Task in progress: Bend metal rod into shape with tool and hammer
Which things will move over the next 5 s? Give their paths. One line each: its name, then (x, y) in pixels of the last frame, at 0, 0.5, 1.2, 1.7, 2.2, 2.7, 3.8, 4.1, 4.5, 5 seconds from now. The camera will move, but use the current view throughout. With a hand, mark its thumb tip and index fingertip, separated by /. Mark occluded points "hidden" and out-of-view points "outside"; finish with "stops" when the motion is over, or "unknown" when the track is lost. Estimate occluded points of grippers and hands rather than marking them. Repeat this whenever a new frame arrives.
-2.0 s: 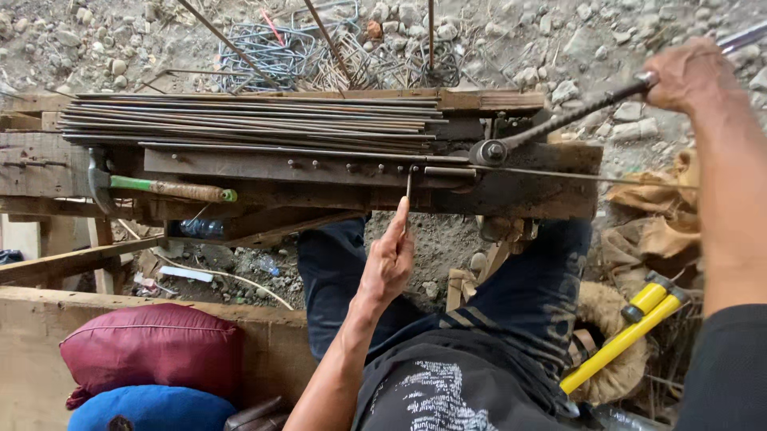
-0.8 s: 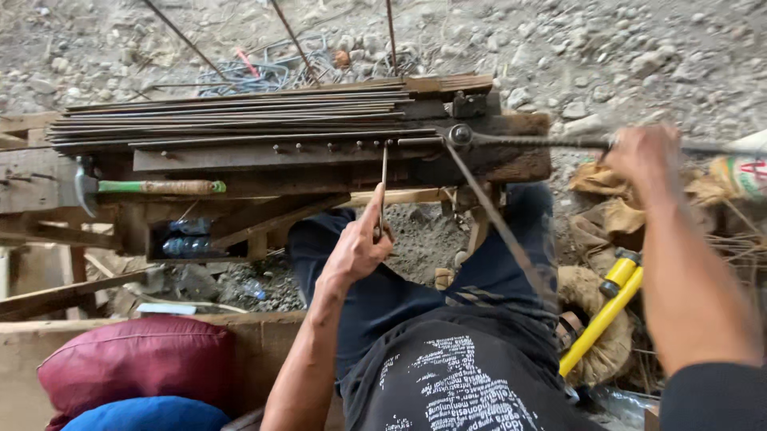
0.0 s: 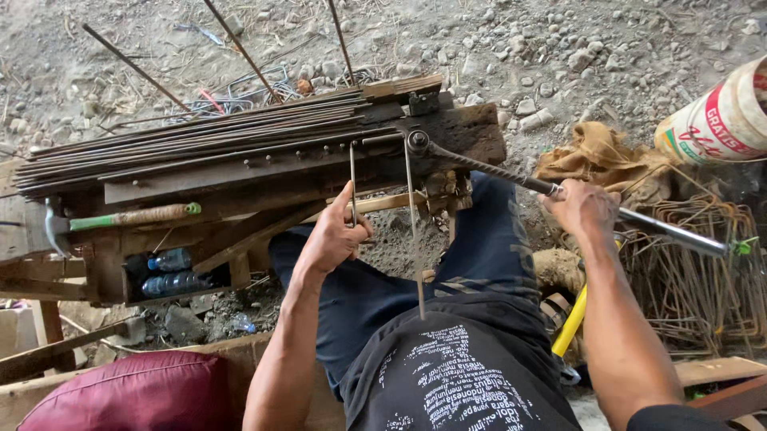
long metal bending lever with chrome handle: (551, 189) (552, 183) (550, 177) (553, 191) (558, 177) (558, 159) (524, 66) (503, 39) (451, 19) (395, 21)
thin bent steel rod: (380, 139) (378, 138) (377, 139) (378, 136) (374, 139) (371, 138) (351, 124) (354, 128) (357, 125) (353, 133)
left hand: (363, 231)/(352, 186) (367, 229)/(352, 190) (367, 231)/(357, 202) (364, 229)/(358, 200) (365, 229)/(354, 198) (352, 169)/(365, 168) (312, 48)/(310, 74) (314, 49)/(305, 82) (309, 65)/(321, 79) (325, 135)/(337, 125)
right hand: (543, 198)/(558, 204) (539, 189)/(559, 194) (538, 185)/(559, 190) (536, 203)/(559, 209) (540, 185)/(564, 190) (464, 192)/(458, 155) outside/(379, 19) outside outside outside/(430, 15)

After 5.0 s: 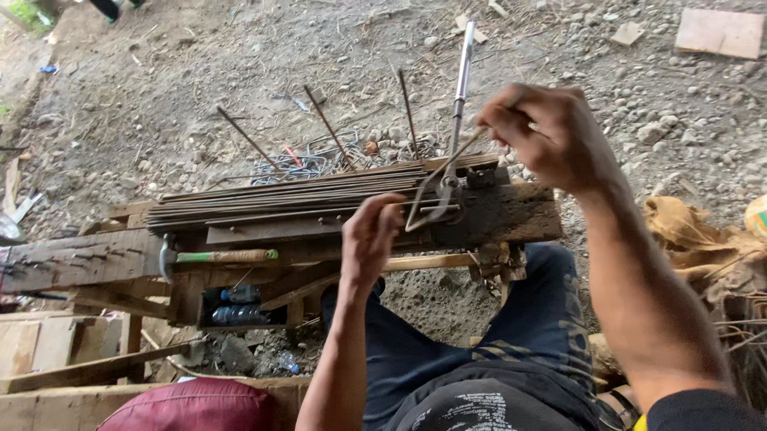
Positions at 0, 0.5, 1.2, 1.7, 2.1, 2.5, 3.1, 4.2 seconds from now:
thin bent steel rod: (415, 211) (379, 230) (388, 245) (397, 253) (385, 207) (426, 184) (476, 180) (458, 210)
left hand: (390, 209)/(401, 201) (374, 232)/(393, 228) (376, 247)/(396, 230) (401, 281)/(396, 250) (363, 236)/(370, 214) (402, 191)/(418, 168) (419, 301)/(408, 280) (353, 234)/(357, 236)
right hand: (489, 112)/(486, 125) (613, 165)/(590, 168) (605, 197)/(580, 204) (603, 209)/(578, 214) (567, 254)/(574, 277) (478, 193)/(459, 188) (485, 200)/(479, 210) (455, 206)/(458, 205)

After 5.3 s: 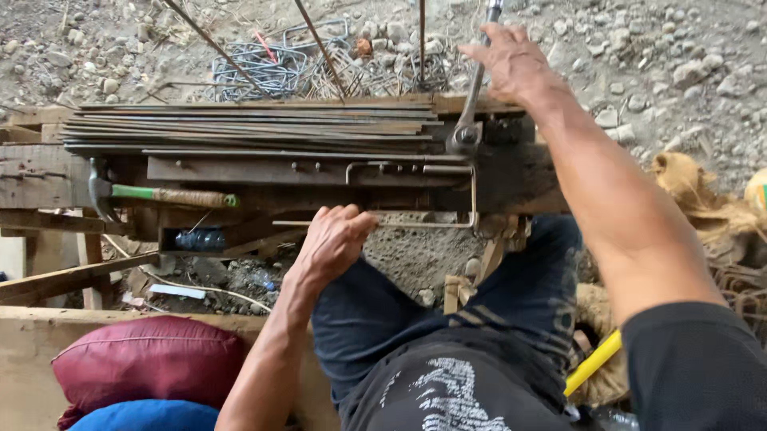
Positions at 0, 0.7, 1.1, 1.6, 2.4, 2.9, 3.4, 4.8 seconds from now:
long metal bending lever with chrome handle: (487, 38) (638, 209) (635, 247) (630, 265) (634, 249) (633, 243) (626, 211) (478, 22)
thin bent steel rod: (473, 196) (476, 194) (473, 191) (471, 196) (470, 196) (471, 195) (475, 194) (356, 4)
left hand: (367, 230)/(376, 227) (373, 227)/(375, 222) (370, 225)/(373, 220) (368, 224)/(370, 215) (370, 223)/(370, 217) (367, 226)/(368, 220) (358, 212)/(364, 206) (389, 189)/(387, 162)
right hand: (512, 78)/(462, 53) (627, 221)/(666, 190) (626, 255)/(658, 275) (623, 271)/(648, 289) (629, 260)/(653, 273) (628, 253)/(655, 267) (637, 218)/(649, 222) (447, 290)/(432, 275)

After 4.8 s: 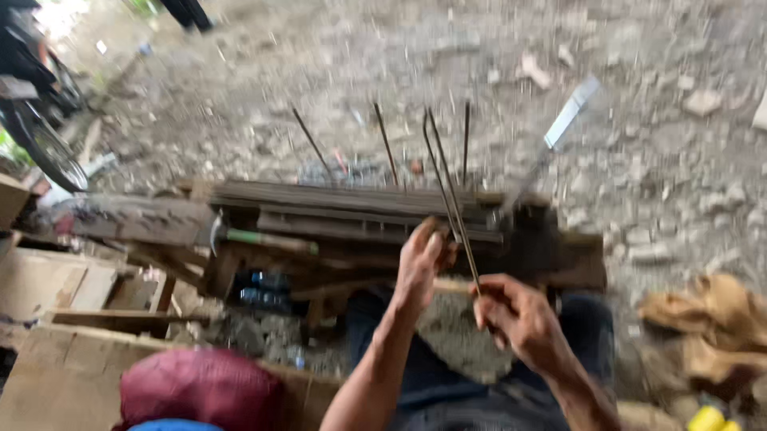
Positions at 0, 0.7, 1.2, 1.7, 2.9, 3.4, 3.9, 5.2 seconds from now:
thin bent steel rod: (429, 120) (431, 135) (405, 211) (400, 210) (399, 209) (407, 188) (416, 230) (485, 161)
left hand: (437, 239)/(436, 224) (461, 241)/(460, 224) (415, 200)/(421, 207) (412, 202)/(416, 208) (406, 197)/(412, 203) (403, 201)/(415, 194) (410, 252)/(426, 233) (456, 241)/(467, 247)
right hand: (480, 302)/(468, 295) (490, 308)/(477, 299) (580, 272)/(560, 278) (564, 222)/(555, 226) (518, 202)/(533, 208) (561, 185)/(570, 197) (573, 214)/(580, 218) (551, 301)/(531, 312)

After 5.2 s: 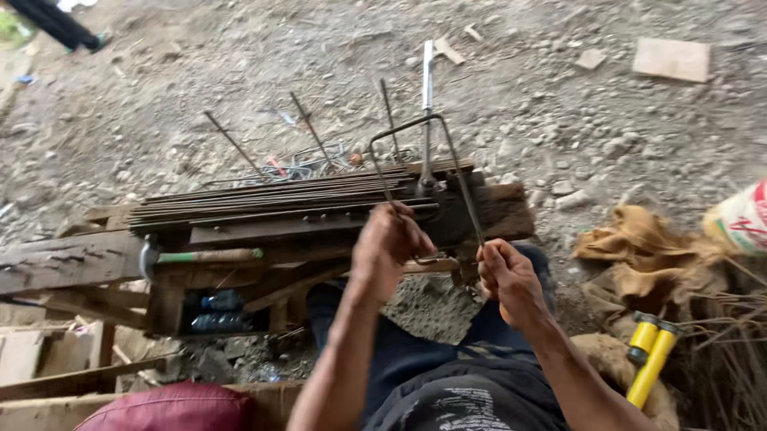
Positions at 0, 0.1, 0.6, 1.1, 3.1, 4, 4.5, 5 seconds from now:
long metal bending lever with chrome handle: (428, 110) (428, 110) (428, 110) (428, 110) (472, 120) (568, 252) (564, 263) (569, 253)
thin bent steel rod: (405, 126) (399, 136) (420, 167) (416, 201) (415, 207) stops
left hand: (391, 207)/(402, 210) (391, 229)/(407, 228) (393, 240)/(408, 244) (394, 258)/(391, 236) (398, 268)/(387, 233) (393, 282)/(389, 243) (388, 284)/(387, 244) (397, 306)/(410, 296)
right hand: (487, 246)/(473, 260) (481, 253)/(464, 265) (466, 249)/(455, 260) (448, 266)/(445, 252) (482, 149)/(465, 152) (558, 257)/(591, 272) (558, 269)/(589, 282) (553, 257)/(596, 267)

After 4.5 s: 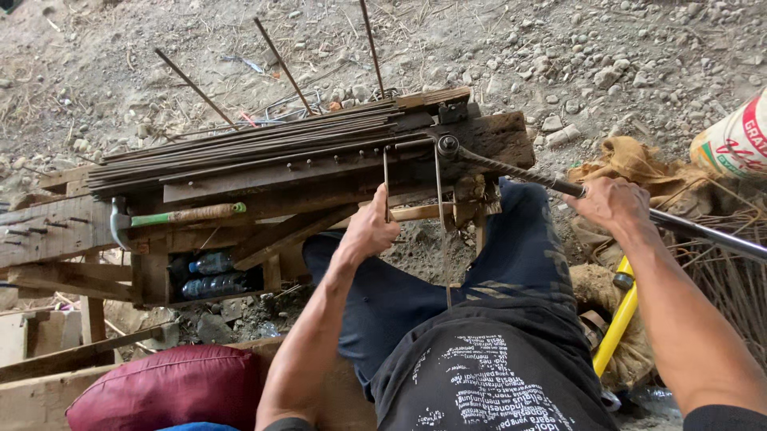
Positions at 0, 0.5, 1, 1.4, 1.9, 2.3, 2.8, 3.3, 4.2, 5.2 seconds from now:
long metal bending lever with chrome handle: (573, 189) (578, 179) (575, 192) (573, 196) (577, 178) (576, 144) (566, 54) outside stops
thin bent steel rod: (410, 142) (412, 143) (413, 145) (412, 147) (411, 144) (411, 138) (405, 132) (345, 211) (337, 181) (330, 179)
left hand: (391, 226)/(385, 186) (402, 247)/(413, 238) (451, 270)/(456, 271) (448, 269)/(452, 271) (461, 283)/(467, 272) (467, 220)/(473, 219) (403, 186)/(371, 156) (394, 244)/(411, 188) (383, 201)/(389, 150) (342, 210)/(317, 199)
right hand: (563, 199)/(595, 209) (557, 187)/(602, 193) (567, 198)/(593, 205) (567, 198)/(598, 211) (572, 189)/(599, 193) (494, 204)/(483, 170) (479, 128)/(475, 134) (503, 173)/(486, 174) (486, 132)/(481, 146) (448, 136)/(441, 136)

